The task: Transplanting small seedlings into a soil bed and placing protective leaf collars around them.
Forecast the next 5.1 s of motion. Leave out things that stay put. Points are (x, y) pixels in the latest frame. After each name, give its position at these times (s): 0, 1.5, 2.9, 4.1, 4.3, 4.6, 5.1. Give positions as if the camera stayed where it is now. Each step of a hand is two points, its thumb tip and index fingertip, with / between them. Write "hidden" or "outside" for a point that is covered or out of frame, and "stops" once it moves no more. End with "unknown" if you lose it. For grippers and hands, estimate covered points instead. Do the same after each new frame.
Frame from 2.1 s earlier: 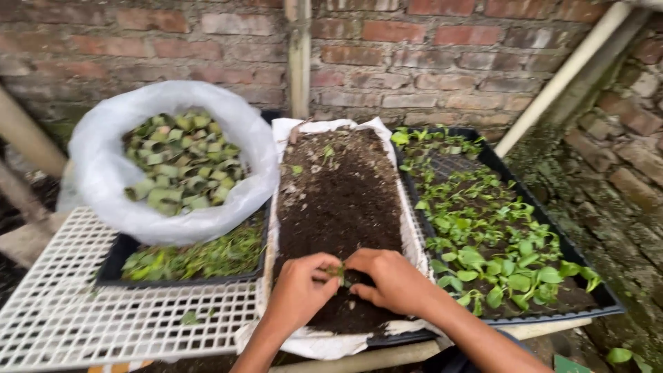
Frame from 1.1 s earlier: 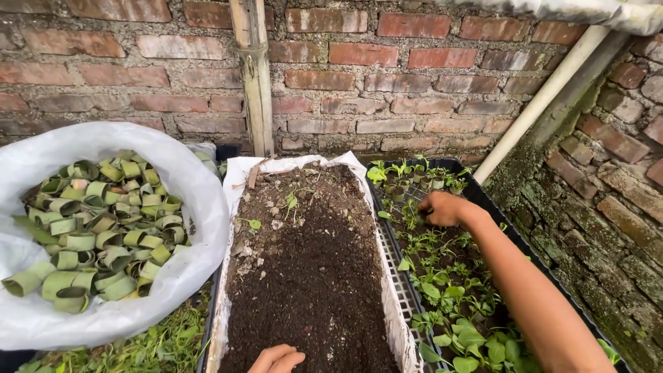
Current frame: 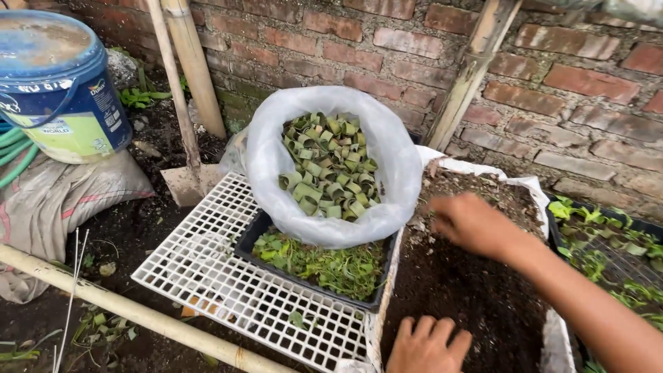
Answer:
rolled green leaf collar: hidden (471, 321) hidden (438, 330) stops
seedling with oval leaf: hidden hidden hidden (365, 244) (382, 244) (388, 244) hidden
left hand: (466, 369)/(465, 333) (409, 280)/(411, 262) (230, 257)/(210, 240) (207, 260)/(186, 248) (211, 259)/(190, 246) (213, 256)/(194, 243) (295, 263)/(296, 238)
right hand: (434, 228)/(420, 216) (482, 335)/(480, 332) (316, 261)/(312, 257) (373, 248)/(375, 250) (386, 242)/(387, 237) (332, 283)/(330, 278) (340, 248)/(337, 256)

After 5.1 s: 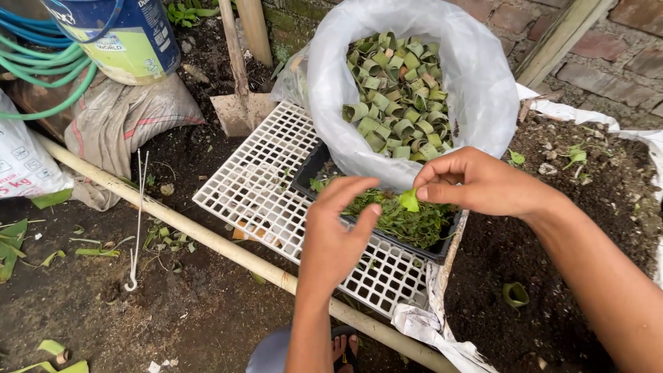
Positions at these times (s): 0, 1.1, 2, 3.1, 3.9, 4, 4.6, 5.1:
small green seedling: (409, 199) (437, 208) (390, 193) hidden (446, 187) (471, 201) (562, 286) (554, 297)
left hand: (371, 207)/(373, 179) (322, 187)/(318, 177) (357, 196)/(356, 177) (381, 207)/(385, 214) (267, 155)/(268, 147) (260, 157)/(259, 146) (320, 176)/(317, 177) (335, 186)/(337, 175)
right hand: (419, 196)/(413, 204) (451, 207)/(448, 209) (402, 188)/(394, 193) (411, 202)/(399, 186) (454, 187)/(444, 179) (484, 200)/(478, 192) (583, 293)/(570, 281) (575, 305)/(559, 296)

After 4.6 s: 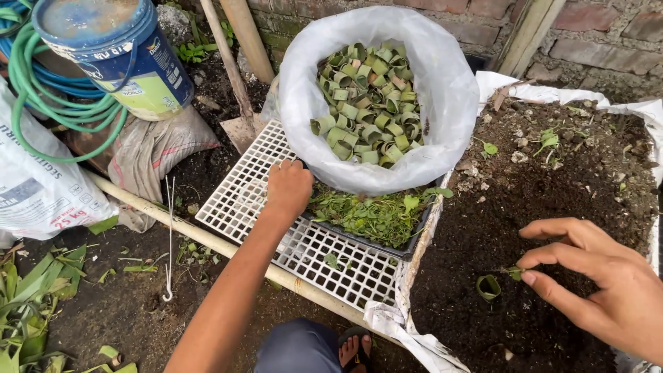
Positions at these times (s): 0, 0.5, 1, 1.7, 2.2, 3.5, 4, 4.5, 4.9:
small green seedling: (512, 273) (509, 284) (513, 295) (506, 274) (519, 287) (495, 285) (338, 197) (306, 210) (352, 242)
left hand: (301, 185)/(301, 186) (317, 192)/(319, 182) (294, 158)/(297, 158) (494, 245)/(499, 239) (529, 274)/(539, 267) (522, 292)/(543, 283) (347, 200)/(350, 191) (308, 215)/(312, 203) (365, 245)/(373, 237)
right hand: (530, 279)/(521, 268) (528, 292)/(516, 283) (532, 299)/(519, 290) (518, 278)/(506, 270) (523, 281)/(531, 271) (531, 292)/(534, 284) (478, 310)/(476, 309) (388, 226)/(384, 189) (373, 253)/(368, 234)

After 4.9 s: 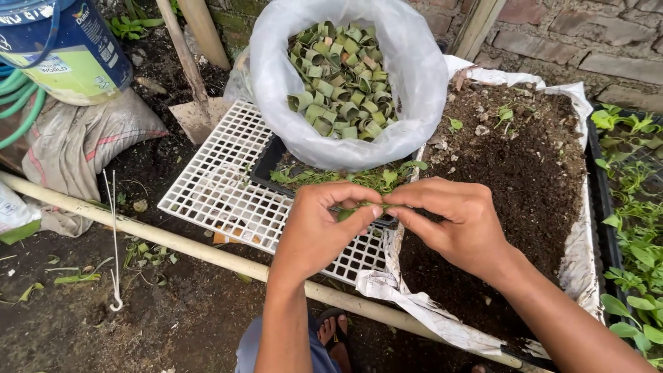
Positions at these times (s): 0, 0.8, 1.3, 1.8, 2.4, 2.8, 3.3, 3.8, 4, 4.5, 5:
rolled green leaf collar: (465, 246) (465, 246) (465, 246) (465, 246) (465, 246) (465, 246) (460, 221) (474, 224) stops
small green seedling: (365, 208) (413, 214) (426, 211) (427, 189) (409, 186) (398, 187) (398, 187) (430, 217) hidden hidden hidden
left hand: (377, 211)/(385, 202) (423, 210)/(436, 203) (440, 213)/(452, 199) (421, 188)/(425, 184) (408, 186)/(411, 183) (393, 191)/(399, 187) (398, 190)/(401, 186) (429, 206)/(429, 210) (424, 209)/(425, 216) (430, 225)/(433, 231) (435, 223)/(436, 230)
right hand: (387, 216)/(382, 198) (438, 227)/(434, 187) (457, 210)/(444, 203) (446, 218)/(452, 196) (416, 278)/(409, 253) (488, 275)/(474, 267) (459, 235)/(447, 224) (465, 237)/(464, 213) (440, 256)/(446, 238) (479, 256)/(468, 251) (461, 234)/(453, 218)

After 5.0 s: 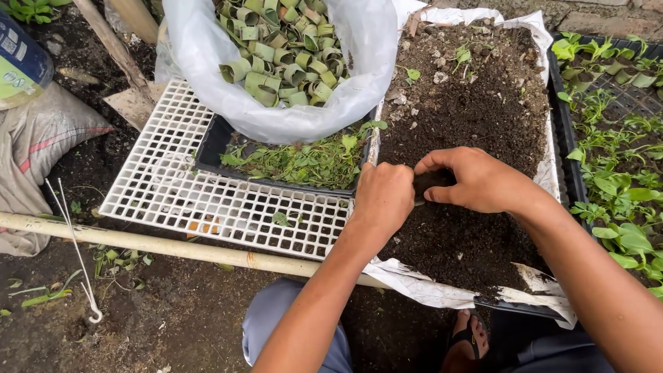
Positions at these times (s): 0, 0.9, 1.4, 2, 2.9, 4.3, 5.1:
left hand: (402, 185)/(404, 191) (417, 189)/(421, 194) (407, 179)/(412, 182) (420, 185)/(421, 189) stops
right hand: (428, 193)/(419, 177) (448, 209)/(426, 203) (458, 200)/(444, 181) (452, 203)/(442, 197) (451, 204)/(423, 190) (455, 201)/(444, 198) (456, 214)/(426, 183)

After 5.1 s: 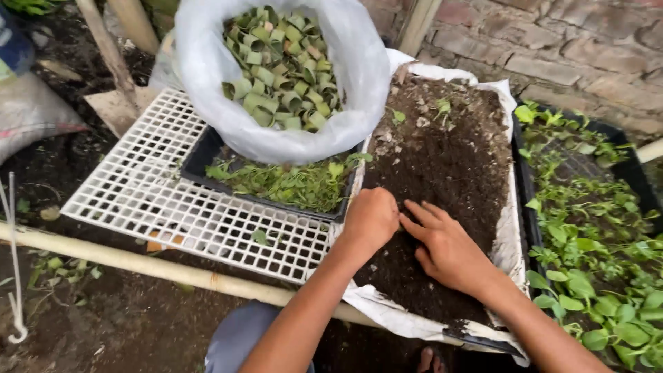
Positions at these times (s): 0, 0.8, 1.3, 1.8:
rolled green leaf collar: hidden (421, 223) (606, 218) (582, 161)
small green seedling: hidden (409, 218) (571, 219) hidden
left hand: (395, 215)/(395, 223) (415, 222)/(417, 223) (452, 251)/(449, 225) unknown
right hand: (429, 248)/(403, 216) (428, 239)/(420, 211) (583, 228)/(567, 208) (568, 171)/(565, 170)

